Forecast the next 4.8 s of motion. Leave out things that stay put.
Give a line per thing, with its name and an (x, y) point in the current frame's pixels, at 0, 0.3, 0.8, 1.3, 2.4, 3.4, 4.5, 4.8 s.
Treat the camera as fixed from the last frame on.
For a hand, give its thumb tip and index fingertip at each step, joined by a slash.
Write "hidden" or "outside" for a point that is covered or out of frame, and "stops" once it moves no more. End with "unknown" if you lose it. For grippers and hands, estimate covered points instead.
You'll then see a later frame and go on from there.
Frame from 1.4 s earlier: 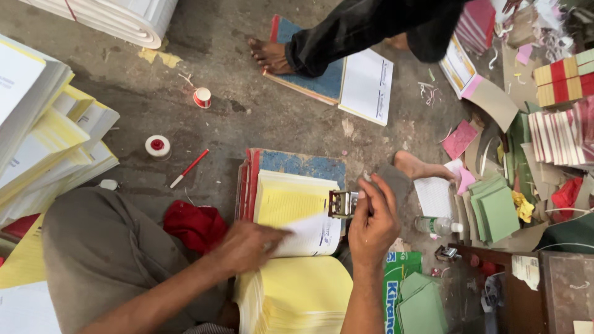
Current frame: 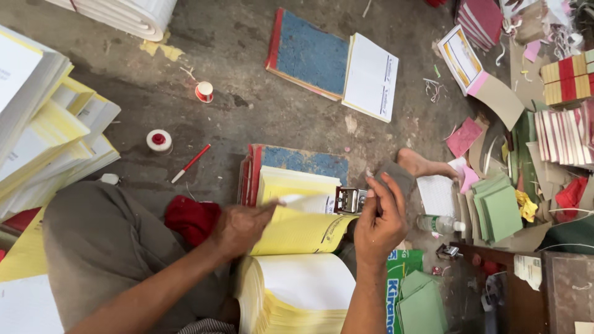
metal numbering stamp machine: (354, 200) (344, 201) (332, 203) (321, 209) (311, 210) (338, 212) stops
pad of white and yellow printed sheets: (297, 243) (298, 241) (298, 229) (304, 216) (304, 216) (300, 240) (301, 240) (306, 243)
left hand: (268, 222)/(283, 208) (282, 233)/(290, 208) (279, 254)/(290, 249) (259, 120)/(256, 99) (256, 140)/(250, 116) (294, 248)/(295, 245) (275, 189)/(261, 163) (290, 167)/(271, 170)
right hand: (372, 190)/(372, 177) (358, 191)/(357, 177) (351, 197)/(351, 186) (334, 207)/(332, 196) (329, 210)/(326, 202) (354, 208)/(354, 199) (288, 228)/(293, 205) (291, 231)/(296, 207)

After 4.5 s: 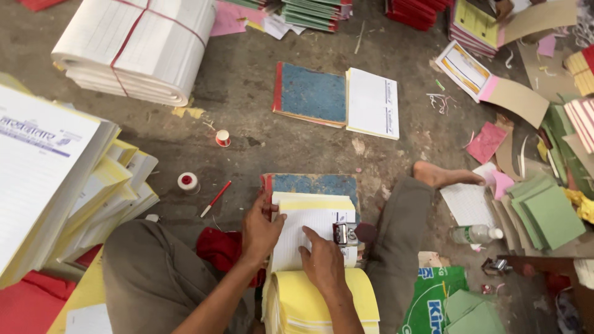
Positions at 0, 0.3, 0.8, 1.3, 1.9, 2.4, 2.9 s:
metal numbering stamp machine: (351, 234) (351, 234) (351, 234) (351, 234) (360, 228) (357, 226) (351, 218)
pad of white and yellow printed sheets: (316, 260) (322, 263) (324, 250) (317, 260) (318, 258) (317, 250) (317, 251)
left hand: (286, 213)/(272, 192) (298, 193)/(283, 198) (304, 206)/(298, 217) (303, 203)/(294, 214) (286, 235)/(300, 216) (285, 231)/(298, 213) (288, 229)/(299, 212)
right hand: (302, 248)/(305, 227) (305, 252)/(308, 229) (308, 249)/(307, 244) (307, 253)/(307, 240) (369, 219)/(369, 211) (362, 212)/(363, 204) (357, 203)/(354, 192)

